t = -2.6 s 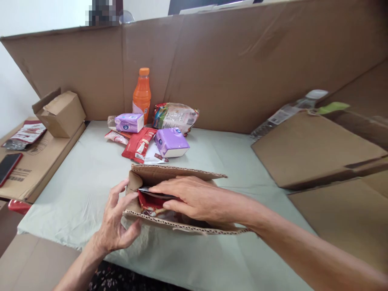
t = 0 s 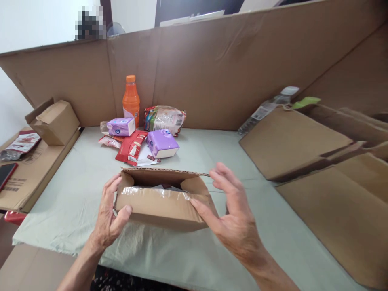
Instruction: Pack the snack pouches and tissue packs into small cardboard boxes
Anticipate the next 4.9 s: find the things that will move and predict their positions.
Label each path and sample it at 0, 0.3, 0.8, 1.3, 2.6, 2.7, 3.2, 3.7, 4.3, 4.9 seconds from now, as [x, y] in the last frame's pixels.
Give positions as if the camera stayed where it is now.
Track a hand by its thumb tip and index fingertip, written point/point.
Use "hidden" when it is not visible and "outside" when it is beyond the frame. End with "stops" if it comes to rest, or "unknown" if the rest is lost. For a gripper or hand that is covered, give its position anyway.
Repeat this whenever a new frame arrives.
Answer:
taped cardboard box: [165, 202] [164, 201] [164, 199] [163, 200] [158, 206] [159, 206] [145, 205] [123, 196] outside [37, 147]
left hand: [128, 205]/[123, 179] [129, 206]/[126, 182] [129, 206]/[130, 187] [130, 211]/[130, 187] [125, 227]/[122, 193] [124, 228]/[123, 194] [115, 237]/[111, 197] [100, 220]/[95, 185] [18, 187]/outside [35, 181]/outside
right hand: [195, 196]/[207, 171] [195, 203]/[188, 192] [199, 205]/[190, 195] [202, 220]/[190, 195] [188, 226]/[185, 198] [188, 225]/[185, 198] [172, 219]/[170, 194] [148, 196]/[145, 176] [48, 160]/[51, 142] [89, 188]/[84, 190]

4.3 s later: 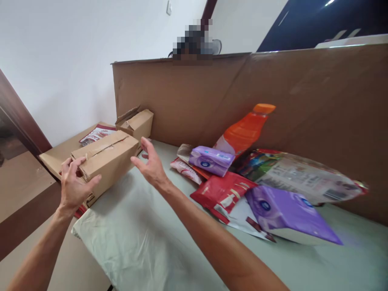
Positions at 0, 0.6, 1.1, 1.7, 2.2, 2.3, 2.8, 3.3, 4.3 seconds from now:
taped cardboard box: [108, 160] [149, 150] stops
left hand: [97, 175]/[86, 161] [110, 174]/[89, 156] [180, 235]/[184, 222] [216, 288]/[235, 277] [217, 288]/[232, 263] outside/[246, 264] outside outside outside
right hand: [131, 160]/[137, 140] [151, 206]/[145, 205] [214, 265]/[208, 260] unknown

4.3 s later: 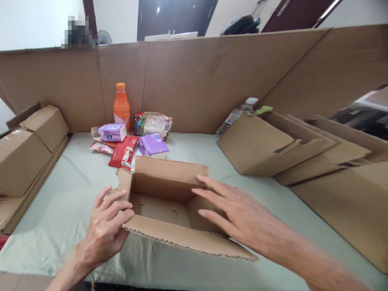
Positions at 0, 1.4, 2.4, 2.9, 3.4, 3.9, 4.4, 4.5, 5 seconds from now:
small cardboard box with notched flaps: [173, 209] [169, 211] [166, 210] [165, 209] [166, 210] [165, 216] [167, 238] [166, 236] [163, 231]
purple tissue pack: [153, 145] [153, 145] [151, 148] [146, 151] [146, 153] [254, 123] [166, 203] [159, 197] [157, 214]
left hand: [120, 219]/[135, 218] [117, 223]/[131, 222] [119, 232]/[129, 223] [120, 232]/[130, 222] [123, 228]/[131, 222] [119, 227]/[132, 224] [123, 234]/[132, 228] [121, 235]/[132, 227] [119, 232]/[132, 224]
right hand: [202, 207]/[190, 192] [214, 152]/[208, 156] [153, 146]/[157, 147] [149, 145]/[149, 147] [152, 151]/[151, 148] [257, 123]/[242, 111] [167, 194]/[163, 167] [161, 192]/[159, 168] [166, 217]/[152, 200]

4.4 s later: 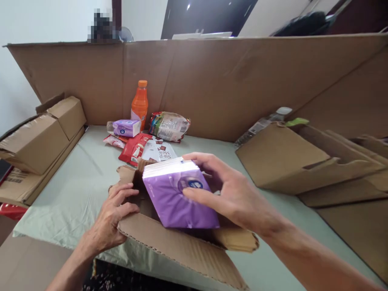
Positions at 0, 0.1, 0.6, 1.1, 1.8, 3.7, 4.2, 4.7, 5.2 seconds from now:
small cardboard box with notched flaps: [176, 226] [175, 225] [174, 219] [172, 220] [169, 217] [167, 213] [172, 212] [168, 210] [170, 207]
purple tissue pack: [181, 194] [173, 188] [166, 206] [155, 198] [149, 195] stops
purple tissue pack: [127, 128] [127, 128] [127, 128] [127, 128] [127, 128] [214, 163] [186, 192] [186, 204] [188, 196]
left hand: [132, 218]/[141, 213] [130, 219]/[141, 213] [128, 216]/[142, 210] [127, 218]/[141, 210] [125, 224]/[141, 210] [131, 219]/[140, 203] [126, 213]/[139, 203] [125, 213]/[139, 204] [126, 212]/[135, 201]
right hand: [182, 186]/[181, 161] [175, 185]/[175, 162] [174, 210]/[162, 194] [164, 207]/[151, 183] [160, 176]/[152, 172] [221, 170]/[213, 134] [203, 196]/[190, 187] [174, 197]/[169, 190] [208, 194]/[196, 188]

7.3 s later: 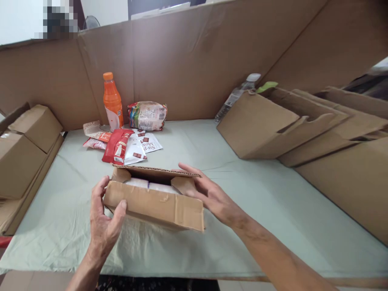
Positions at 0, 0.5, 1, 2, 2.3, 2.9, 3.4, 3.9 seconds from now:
small cardboard box with notched flaps: [155, 199] [155, 200] [154, 201] [79, 196] [71, 181] [57, 174] [55, 150] [62, 138]
left hand: [120, 200]/[106, 179] [123, 201]/[123, 185] [125, 214]/[123, 191] [68, 217]/[62, 202] [70, 198]/[63, 188] [53, 185]/[47, 180] [55, 156]/[48, 152] [64, 143]/[58, 141]
right hand: [185, 188]/[177, 166] [194, 209]/[179, 189] [189, 219]/[185, 188] [109, 189]/[109, 172] [116, 197]/[109, 181] [115, 200]/[109, 195] stops

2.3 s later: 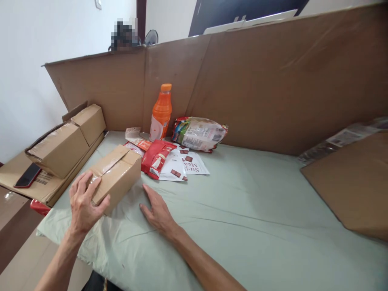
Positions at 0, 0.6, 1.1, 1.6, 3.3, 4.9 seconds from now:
small cardboard box with notched flaps: [114, 176] [100, 165] [100, 142] [106, 132] [106, 128] [106, 128]
plain open cardboard box: [353, 184] [353, 184] [353, 184] [353, 184] outside hidden
left hand: [105, 190]/[101, 179] [93, 173]/[88, 166] [97, 147]/[92, 141] [106, 137]/[102, 133] [171, 236]/[177, 216] unknown
right hand: [143, 204]/[140, 185] [142, 207]/[136, 199] [143, 207]/[136, 199] [144, 207]/[137, 200] outside [202, 135]/[205, 129]

